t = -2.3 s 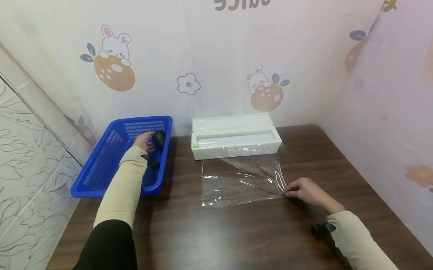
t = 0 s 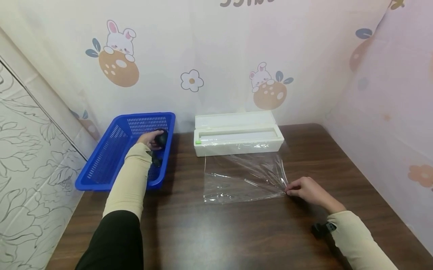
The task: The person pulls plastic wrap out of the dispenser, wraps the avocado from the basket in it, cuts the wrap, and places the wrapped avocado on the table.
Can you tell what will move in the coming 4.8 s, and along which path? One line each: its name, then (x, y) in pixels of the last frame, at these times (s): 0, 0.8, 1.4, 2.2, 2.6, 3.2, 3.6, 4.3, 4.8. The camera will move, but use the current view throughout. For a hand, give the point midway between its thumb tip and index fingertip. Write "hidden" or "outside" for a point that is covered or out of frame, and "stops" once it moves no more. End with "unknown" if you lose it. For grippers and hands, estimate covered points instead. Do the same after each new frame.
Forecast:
dark green avocado: (161, 139) (160, 135) (159, 132) (158, 125) (160, 119) (164, 112) (170, 110) (173, 110) (176, 111)
left hand: (164, 133) (162, 129) (161, 126) (160, 119) (162, 113) (167, 107) (172, 105) (174, 105) (177, 106)

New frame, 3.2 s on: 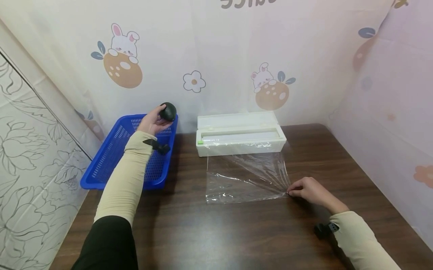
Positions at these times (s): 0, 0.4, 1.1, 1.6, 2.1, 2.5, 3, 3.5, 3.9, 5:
dark green avocado: (167, 113) (172, 110) (176, 110) (178, 112) (183, 113) (188, 115) (193, 119) (197, 122) (201, 126) (211, 135)
left hand: (170, 107) (174, 106) (177, 105) (180, 106) (183, 108) (190, 112) (196, 115) (200, 119) (204, 122) (214, 131)

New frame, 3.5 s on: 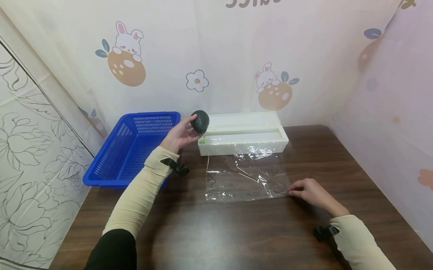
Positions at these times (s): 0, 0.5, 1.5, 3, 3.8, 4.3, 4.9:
dark green avocado: (200, 121) (203, 125) (213, 134) (227, 148) (237, 154) (243, 156) (248, 158)
left hand: (203, 119) (206, 122) (216, 131) (234, 147) (244, 152) (251, 156) (254, 158)

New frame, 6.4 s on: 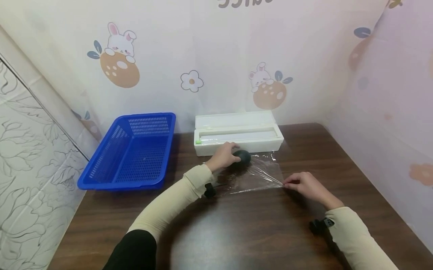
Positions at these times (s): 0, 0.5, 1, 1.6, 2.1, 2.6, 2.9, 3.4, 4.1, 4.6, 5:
left hand: (247, 154) (238, 152) (231, 159) (224, 168) (219, 173) (216, 180) (216, 184) (215, 192) (211, 198) (211, 194) (211, 192)

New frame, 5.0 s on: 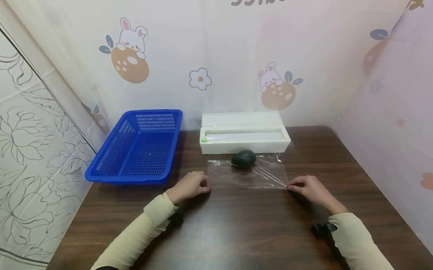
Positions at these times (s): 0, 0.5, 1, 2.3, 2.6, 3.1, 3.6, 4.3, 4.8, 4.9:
clear plastic wrap sheet: (247, 173) (248, 170) (249, 165) (255, 162) (256, 160) stops
left hand: (215, 191) (215, 182) (215, 172) (215, 153) (215, 149) (217, 145) (217, 149) (217, 151) (216, 156) (216, 157)
right hand: (296, 189) (297, 178) (299, 166) (295, 150) (294, 148) (294, 146) (292, 147) (289, 149) (285, 153) (285, 155)

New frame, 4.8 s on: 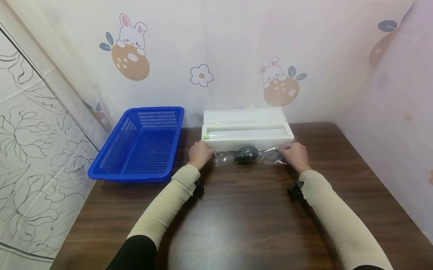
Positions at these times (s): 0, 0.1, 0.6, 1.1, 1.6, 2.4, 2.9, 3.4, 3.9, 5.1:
clear plastic wrap sheet: (260, 156) (260, 156) (260, 155) (260, 156) (262, 155) (261, 156) (260, 154) (260, 154) (260, 155) (249, 151)
left hand: (218, 153) (218, 155) (222, 152) (231, 145) (252, 151) (254, 150) stops
right hand: (288, 151) (288, 152) (289, 151) (290, 150) (291, 146) (273, 150) (273, 145) (271, 150) (271, 149) (254, 150)

